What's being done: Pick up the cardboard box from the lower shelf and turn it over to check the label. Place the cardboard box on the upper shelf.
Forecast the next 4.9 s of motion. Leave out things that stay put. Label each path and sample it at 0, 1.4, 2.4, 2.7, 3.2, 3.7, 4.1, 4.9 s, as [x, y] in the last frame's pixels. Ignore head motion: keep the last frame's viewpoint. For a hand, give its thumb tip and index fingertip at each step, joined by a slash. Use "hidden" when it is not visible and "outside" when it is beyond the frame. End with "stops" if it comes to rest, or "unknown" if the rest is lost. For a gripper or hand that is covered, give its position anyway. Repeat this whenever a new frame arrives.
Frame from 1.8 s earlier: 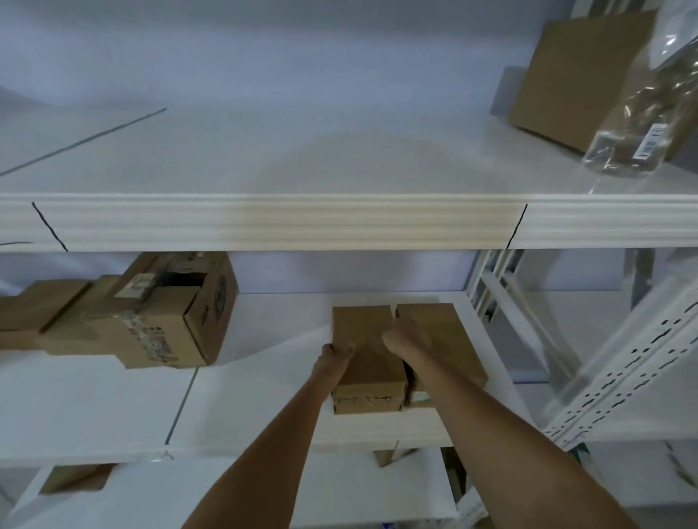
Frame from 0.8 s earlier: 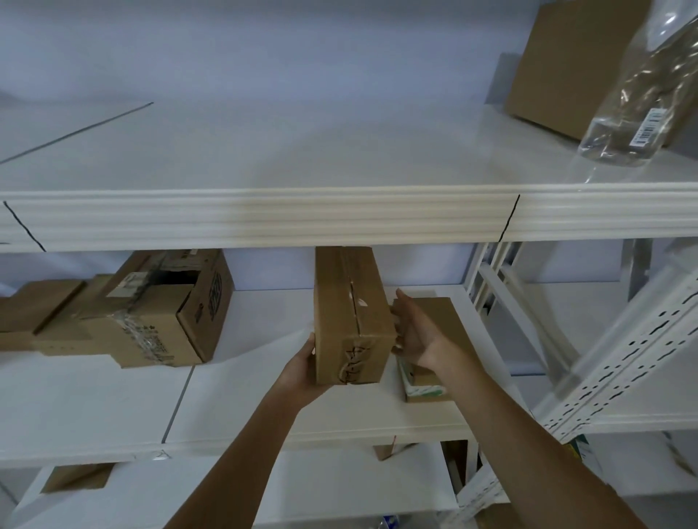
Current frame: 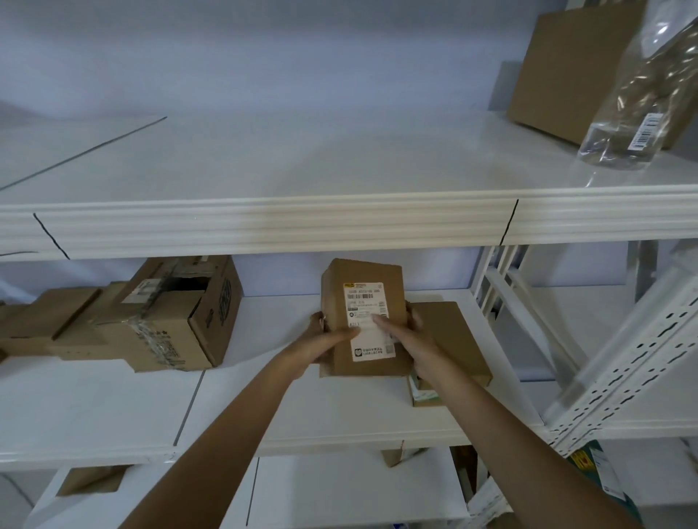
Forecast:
cardboard box with white shipping label: [364, 320] [347, 346] outside outside outside [3, 69] [7, 68] [34, 88]
left hand: [359, 328]/[336, 315] [321, 358]/[321, 347] outside outside outside outside outside [78, 362]/[121, 346]
right hand: [371, 319]/[386, 306] [371, 351]/[378, 324] outside outside outside outside outside [155, 354]/[170, 343]

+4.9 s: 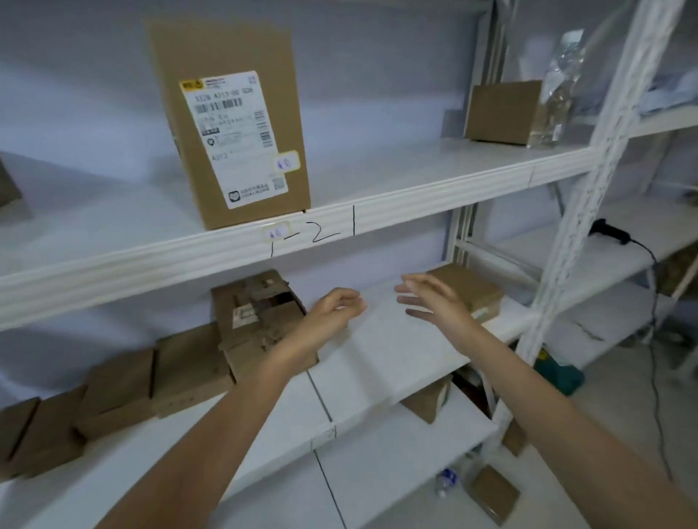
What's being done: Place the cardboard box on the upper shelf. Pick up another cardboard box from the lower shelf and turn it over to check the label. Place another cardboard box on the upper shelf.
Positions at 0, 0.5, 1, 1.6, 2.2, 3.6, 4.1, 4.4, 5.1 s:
cardboard box with green-and-white tape: [467, 291] [467, 291] [467, 291] [465, 297] [456, 287] [464, 269] [478, 273] [483, 279] [422, 388]
left hand: [365, 303]/[363, 299] [459, 303]/[446, 309] [480, 291]/[466, 302] [453, 278]/[435, 296] [454, 272]/[438, 289] [468, 266]/[445, 274] [484, 276]/[461, 277] [485, 286]/[460, 283] [422, 430]/[378, 406]
right hand: [406, 285]/[401, 282] [525, 312]/[520, 314] [539, 280]/[534, 285] [478, 275]/[478, 282] [472, 260]/[468, 270] [480, 258]/[467, 254] [498, 260]/[477, 261] [506, 268]/[487, 264] [468, 368]/[420, 346]

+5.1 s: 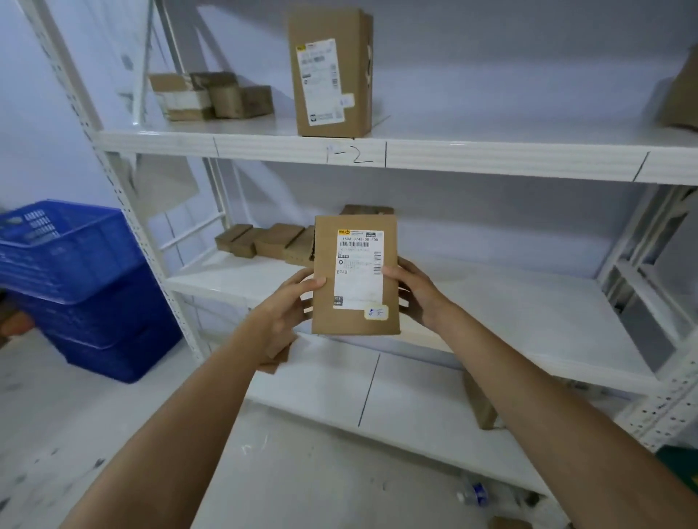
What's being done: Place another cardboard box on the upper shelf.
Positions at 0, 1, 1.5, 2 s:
cardboard box with green-and-white tape: [356, 275] [133, 73] [172, 63] [188, 81]
left hand: [326, 283]/[329, 272] [97, 78]/[124, 82] [148, 82]/[162, 66] [161, 100]/[170, 77]
right hand: [380, 271]/[380, 257] [150, 69]/[166, 70] [177, 68]/[200, 49] [200, 90]/[217, 65]

